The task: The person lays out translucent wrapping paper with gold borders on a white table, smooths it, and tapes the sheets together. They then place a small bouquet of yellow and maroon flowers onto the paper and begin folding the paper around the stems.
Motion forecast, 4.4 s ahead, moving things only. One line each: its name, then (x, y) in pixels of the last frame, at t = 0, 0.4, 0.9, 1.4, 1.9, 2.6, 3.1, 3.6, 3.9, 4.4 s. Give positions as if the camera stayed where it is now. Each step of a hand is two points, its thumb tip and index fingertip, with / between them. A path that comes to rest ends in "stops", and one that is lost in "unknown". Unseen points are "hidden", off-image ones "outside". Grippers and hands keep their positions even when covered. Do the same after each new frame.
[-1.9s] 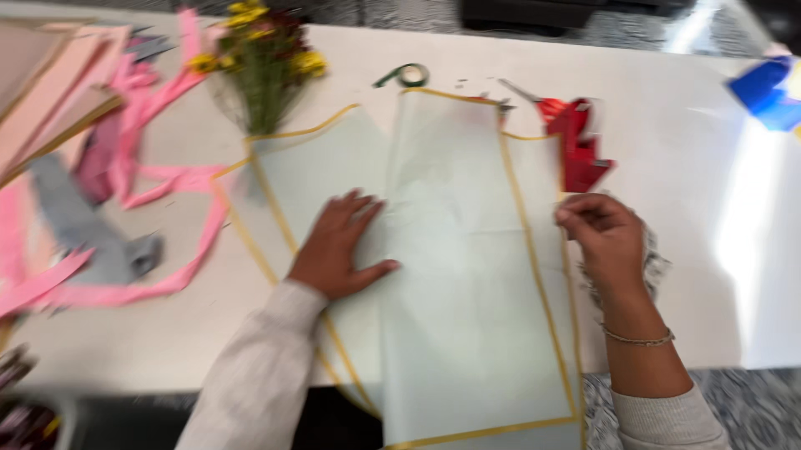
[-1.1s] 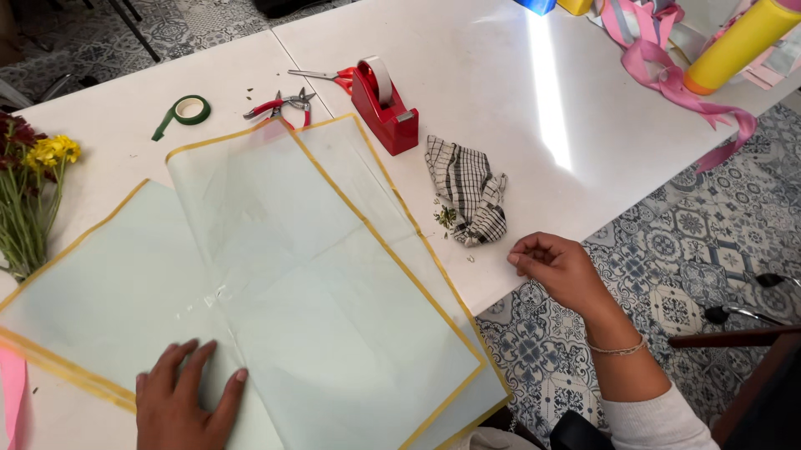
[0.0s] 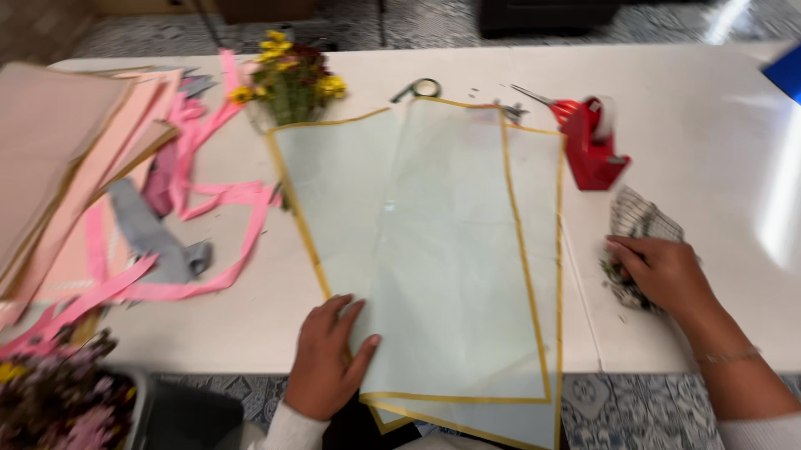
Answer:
pale green gold-bordered wrapping paper: (425, 262) (423, 263) (425, 256) (423, 259) (430, 250) (424, 243) (413, 252) (422, 245) (428, 241) (424, 236)
left hand: (373, 336)/(361, 302) (387, 338)/(375, 311) (398, 343)/(382, 305) (331, 252)/(313, 229) (344, 253)/(310, 226) (368, 257)/(347, 221) (360, 270)/(329, 228) (364, 254)/(336, 213) (371, 266)/(370, 226) (421, 316)/(375, 239)
right hand: (613, 248)/(612, 240) (631, 252)/(635, 241) (441, 268)/(427, 222) (392, 276)/(396, 229) (357, 286)/(358, 238) (362, 273)/(370, 226) (352, 285)/(367, 224) (363, 262)/(387, 206) (374, 256)/(392, 207) (386, 219)/(391, 179)

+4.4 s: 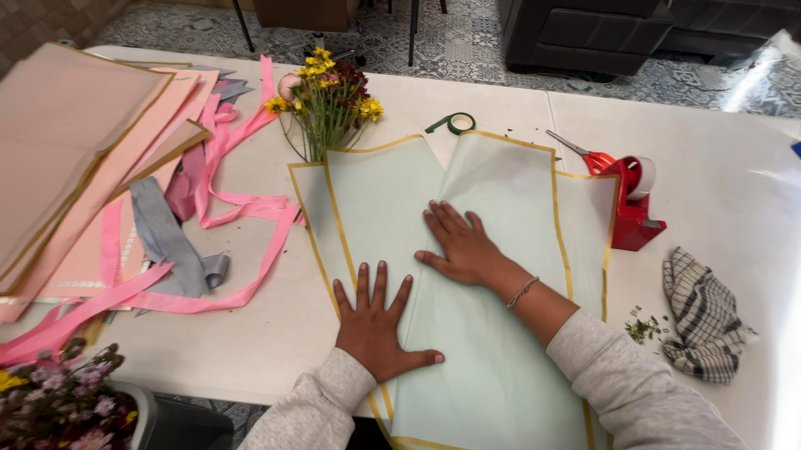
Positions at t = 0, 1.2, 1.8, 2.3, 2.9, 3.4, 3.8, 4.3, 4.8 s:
yellow and maroon flower bouquet: (325, 115) (321, 119) (372, 88) (440, 173) (436, 189) stops
left hand: (444, 359)/(409, 276) (453, 347)/(425, 278) (439, 339)/(400, 262) (442, 346)/(402, 270) (443, 345)/(401, 270) (442, 345)/(402, 270) (447, 365)/(416, 271) (445, 322)/(439, 278) (444, 320)/(437, 280)
right hand: (418, 254)/(425, 213) (296, 165)/(323, 164) (369, 154)/(378, 155) (427, 239)/(437, 235) (421, 244)/(447, 255) (416, 245)/(438, 270) (424, 243)/(451, 258) (569, 327)/(598, 312) (574, 373)/(613, 332)

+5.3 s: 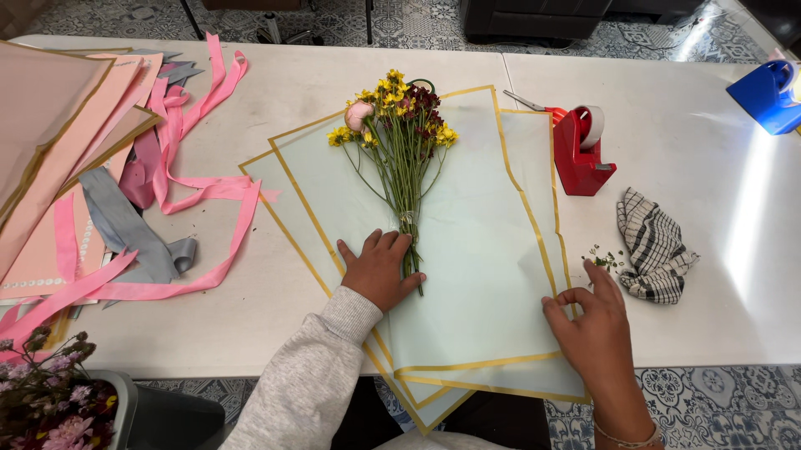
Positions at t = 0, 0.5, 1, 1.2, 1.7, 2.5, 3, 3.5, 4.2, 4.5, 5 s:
left hand: (423, 278)/(409, 242) (421, 278)/(412, 244) (402, 238)/(407, 237) (408, 246)/(405, 235) (403, 260)/(404, 256) (400, 283)/(393, 285) (405, 272)/(397, 244) (401, 264)/(410, 242) (413, 254)/(415, 242) (415, 257)/(412, 242) (431, 273)/(418, 238)
right hand: (550, 303)/(558, 311) (446, 252)/(440, 229) (408, 236)/(393, 224) (446, 217)/(431, 196) (457, 203)/(452, 184) (405, 229)/(412, 225) (399, 234)/(406, 230) (406, 223)/(405, 216) (427, 223)/(441, 214) (418, 230)/(431, 228) (398, 204)/(396, 190)

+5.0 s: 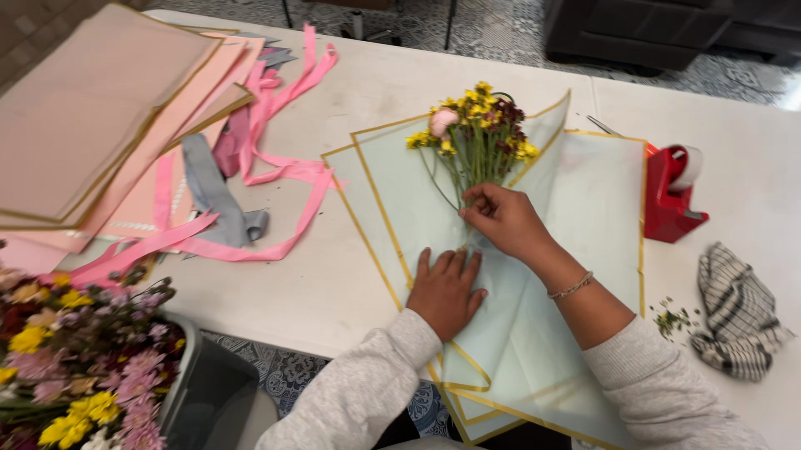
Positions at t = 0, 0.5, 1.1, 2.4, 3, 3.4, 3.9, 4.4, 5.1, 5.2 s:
left hand: (486, 291)/(478, 252) (496, 295)/(478, 266) (494, 297)/(484, 280) (460, 275)/(442, 261) (434, 274)/(429, 292) (458, 266)/(448, 278) (460, 250)/(463, 239) (462, 247)/(466, 235) (465, 246)/(472, 219) (463, 233)/(480, 202)
right hand: (466, 215)/(466, 202) (392, 255)/(420, 246) (398, 244)/(414, 237) (468, 239)/(470, 229) (460, 238)/(468, 234) (456, 273)/(457, 240) (464, 279)/(466, 228) (496, 269)/(478, 248) (478, 243)/(475, 244) (477, 246)/(474, 245)

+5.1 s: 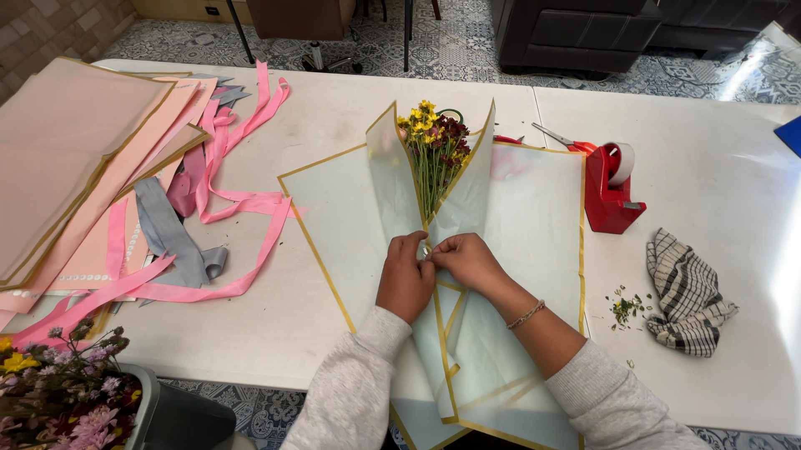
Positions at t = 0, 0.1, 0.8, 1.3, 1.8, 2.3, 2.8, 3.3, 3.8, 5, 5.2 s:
left hand: (420, 262)/(424, 235) (417, 249)/(430, 218) (406, 219)/(406, 218) (420, 233)/(405, 225) (418, 230)/(401, 224) (395, 201)/(392, 202) (387, 188)/(376, 190) (371, 171)/(379, 146) (385, 156)/(380, 150) (447, 280)/(441, 247) (447, 280)/(440, 247)
right hand: (435, 257)/(433, 259) (433, 260)/(431, 260) (436, 250)/(436, 257) (426, 265)/(439, 264) (438, 257)/(438, 266) (440, 260)/(443, 271) (443, 262)/(446, 277) (445, 262)/(448, 277) (445, 270)/(451, 283) (452, 275)/(452, 284) (455, 276)/(455, 283)

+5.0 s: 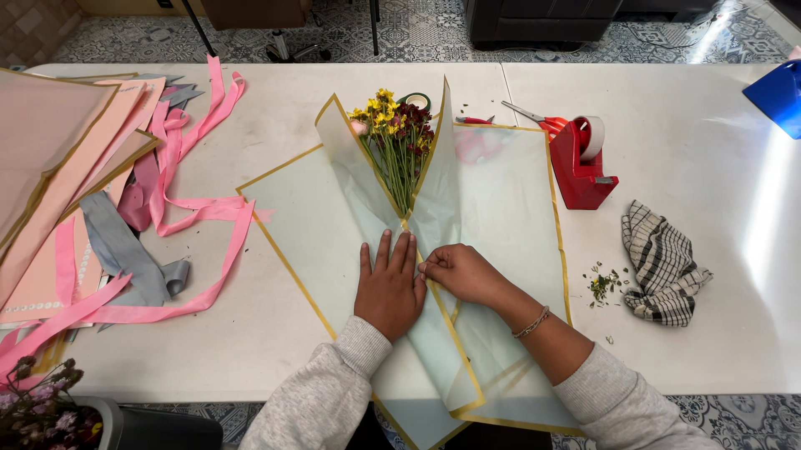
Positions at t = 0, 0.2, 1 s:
right hand: (426, 269)/(428, 278) (430, 269)/(430, 276) (569, 258)/(570, 244)

